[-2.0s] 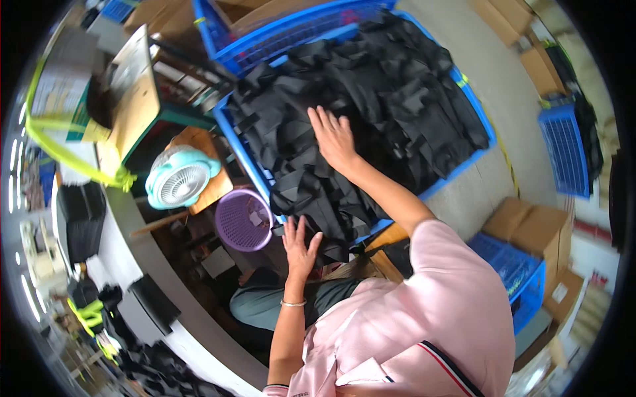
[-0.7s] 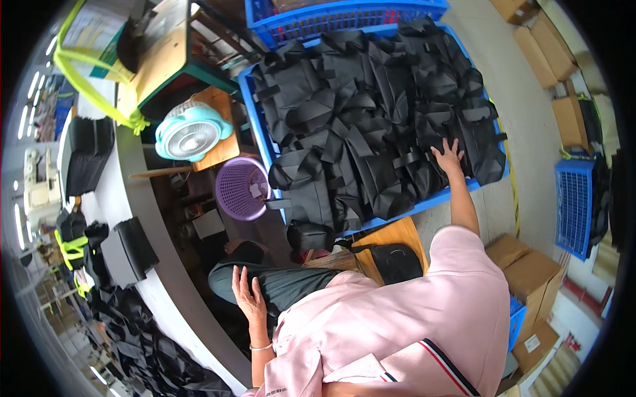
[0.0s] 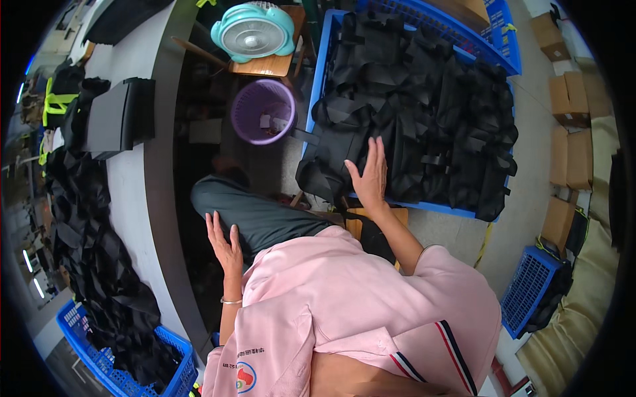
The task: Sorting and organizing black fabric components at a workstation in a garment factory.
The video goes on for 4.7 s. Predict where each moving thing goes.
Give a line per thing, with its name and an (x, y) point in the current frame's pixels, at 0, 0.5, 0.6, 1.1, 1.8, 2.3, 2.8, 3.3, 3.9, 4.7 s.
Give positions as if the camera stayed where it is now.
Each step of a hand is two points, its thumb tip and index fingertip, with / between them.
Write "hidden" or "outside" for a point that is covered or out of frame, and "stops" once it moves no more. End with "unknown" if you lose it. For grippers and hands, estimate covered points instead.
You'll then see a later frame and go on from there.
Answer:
black fabric pouch: (326, 159) (326, 159) (326, 159) (343, 149) (486, 189) (491, 184) (491, 184) (491, 184) (491, 184) hidden
black fabric pouch: (373, 55) (373, 55) (373, 55) (373, 55) (373, 55) (373, 55) (373, 55) (371, 45) (500, 112) hidden
left hand: (234, 228)/(216, 213) (240, 212)/(218, 197) (241, 209)/(220, 194) (243, 206)/(220, 189) (240, 210)/(217, 195) (239, 215)/(216, 201) (240, 215)/(218, 201) (241, 213)/(217, 198) (242, 208)/(220, 193) (247, 211)/(224, 200)
right hand: (345, 164)/(369, 140) (357, 152)/(363, 152) (368, 153)/(373, 156) (363, 151)/(371, 149) (477, 172)/(494, 168) (489, 151)/(491, 148) (331, 61)/(365, 42) (386, 58)/(388, 45) (495, 118)/(496, 116) (448, 117)/(456, 101)

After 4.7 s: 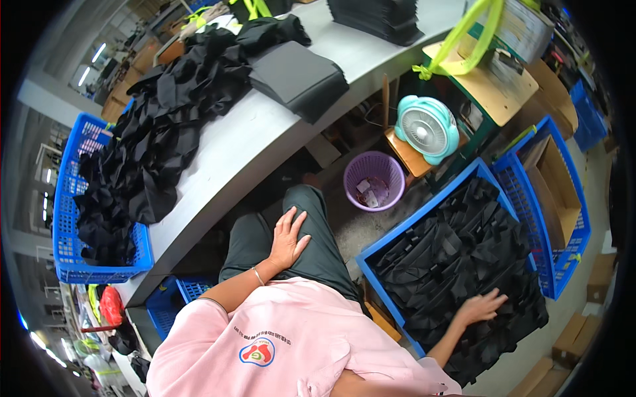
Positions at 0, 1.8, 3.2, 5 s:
black fabric pouch: hidden (226, 215) (216, 232) (191, 249)
left hand: (309, 238)/(304, 214) (242, 285)/(239, 282) (187, 218)/(200, 212) (175, 211)/(173, 197)
right hand: (484, 297)/(499, 290) (203, 180)/(202, 181) (203, 197)/(206, 205) (205, 221)/(206, 214)

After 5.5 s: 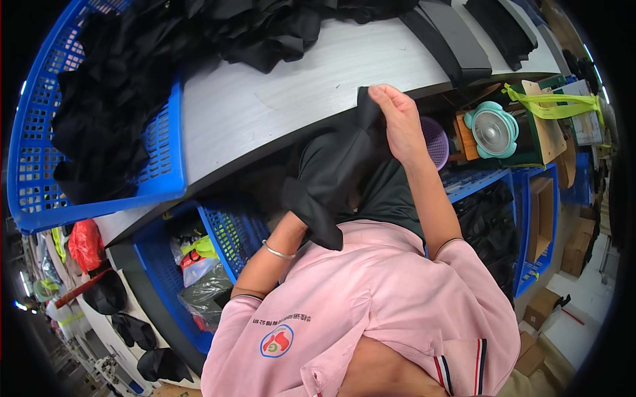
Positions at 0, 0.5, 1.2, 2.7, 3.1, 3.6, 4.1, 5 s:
black fabric pouch: (336, 169) (314, 161) (360, 55) (357, 69) (372, 64) (365, 63) (357, 72) (355, 56)
left hand: (334, 151)/(332, 123) (319, 169)/(319, 140) (349, 119)/(349, 115) (351, 85)/(350, 77) (348, 84)/(348, 77) (331, 83)/(323, 62) (358, 66)/(361, 59) (386, 123)/(388, 107)
right hand: (373, 91)/(364, 97) (363, 134)/(364, 110) (416, 41)/(418, 30) (391, 97)/(388, 83) (398, 81)/(393, 86) (392, 90)/(392, 96) (389, 106)/(391, 94) (406, 162)/(398, 148)

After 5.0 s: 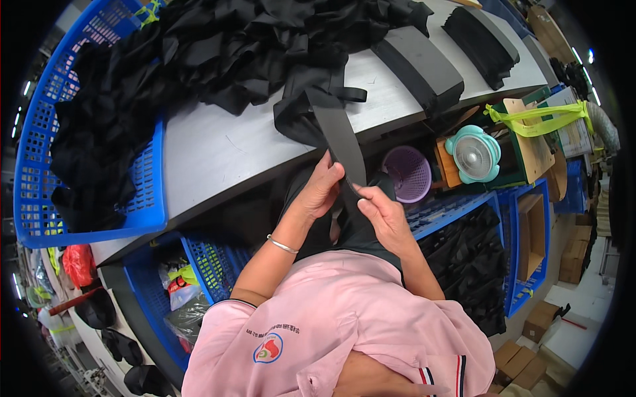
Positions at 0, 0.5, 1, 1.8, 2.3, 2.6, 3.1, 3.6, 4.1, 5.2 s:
black fabric pouch: (306, 99) (306, 99) (311, 93) (365, 140) (367, 139) (360, 145) (363, 143) (367, 129) (351, 115) (311, 162)
dark gray insert panel: (340, 144) (328, 175) (346, 168) hidden hidden hidden hidden hidden hidden hidden
left hand: (339, 164)/(350, 144) (340, 179)/(345, 165) (295, 129)/(291, 109) (348, 218)/(345, 174) (342, 201)/(333, 159) (341, 194)/(348, 160) (341, 200)/(344, 165) (312, 184)/(318, 154) (326, 171)/(334, 174) (291, 163)/(296, 154)
right hand: (363, 200)/(356, 186) (347, 215)/(358, 188) (360, 198)/(358, 178) (363, 166)/(370, 145) (382, 156)/(372, 142) (375, 160)/(360, 148) (371, 154)/(358, 146) (352, 160)/(361, 144) (331, 169)/(329, 150) (314, 231)/(305, 226)

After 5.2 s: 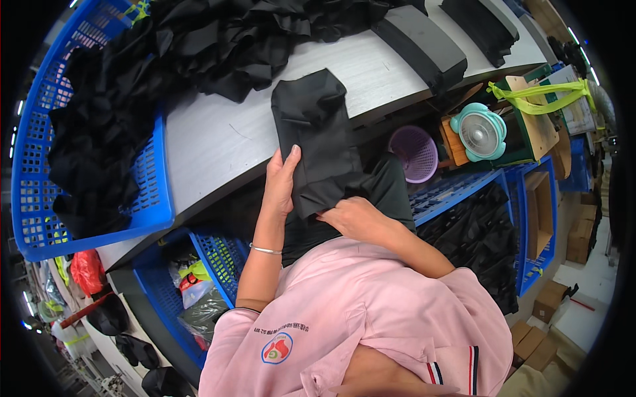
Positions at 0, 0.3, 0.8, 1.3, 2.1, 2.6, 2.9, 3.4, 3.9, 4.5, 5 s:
black fabric pouch: (320, 144) (341, 164) (339, 177) (346, 192) (504, 220) hidden hidden hidden hidden hidden hidden
black fabric pouch: hidden hidden hidden hidden hidden hidden (361, 12) (329, 101) (337, 113) (345, 150) (350, 161)
left hand: (298, 148)/(303, 138) (307, 163)/(316, 155) (320, 181)/(317, 166) (317, 181)/(322, 161) (349, 199)/(349, 188) (338, 193)/(344, 185) (335, 196)/(344, 189) (361, 148)/(317, 108) (353, 151)/(350, 140) (396, 217)/(400, 210) (374, 222)/(382, 213)
right hand: (326, 216)/(317, 211) (376, 152)/(374, 151) (355, 173)/(354, 155) (375, 195)/(379, 165) (527, 232)/(536, 238) (397, 53)/(396, 45) (371, 17)/(371, 9) (365, 99)/(366, 91) (370, 150)/(377, 124) (366, 176)/(364, 157) (338, 142)/(343, 131)

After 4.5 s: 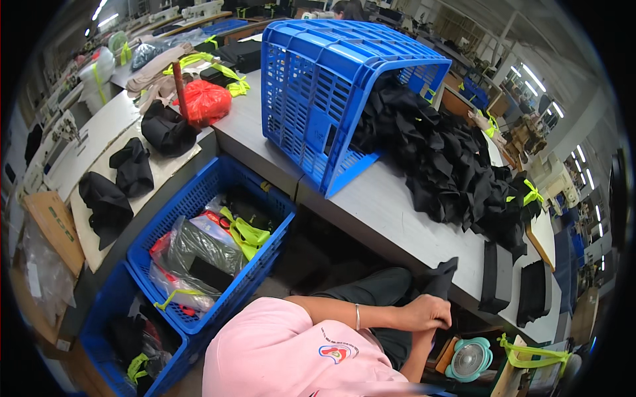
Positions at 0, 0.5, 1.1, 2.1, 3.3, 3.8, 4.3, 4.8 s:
black fabric pouch: (439, 283) (430, 292) (433, 316) hidden (427, 293) (417, 293) (402, 296) (399, 288)
left hand: (441, 327)/(447, 324) (432, 319)/(444, 316) (415, 353)/(426, 353) (452, 275)/(453, 274) (409, 313)/(421, 304) (445, 290)/(452, 295) (441, 292)/(444, 289) (443, 260)/(443, 262)
right hand: (418, 310)/(429, 300) (421, 282)/(426, 280) (444, 283)/(440, 278) (441, 290)/(460, 286) (400, 284)/(396, 285) (376, 283)/(373, 282) (365, 306)/(358, 306) (370, 313)/(366, 314)

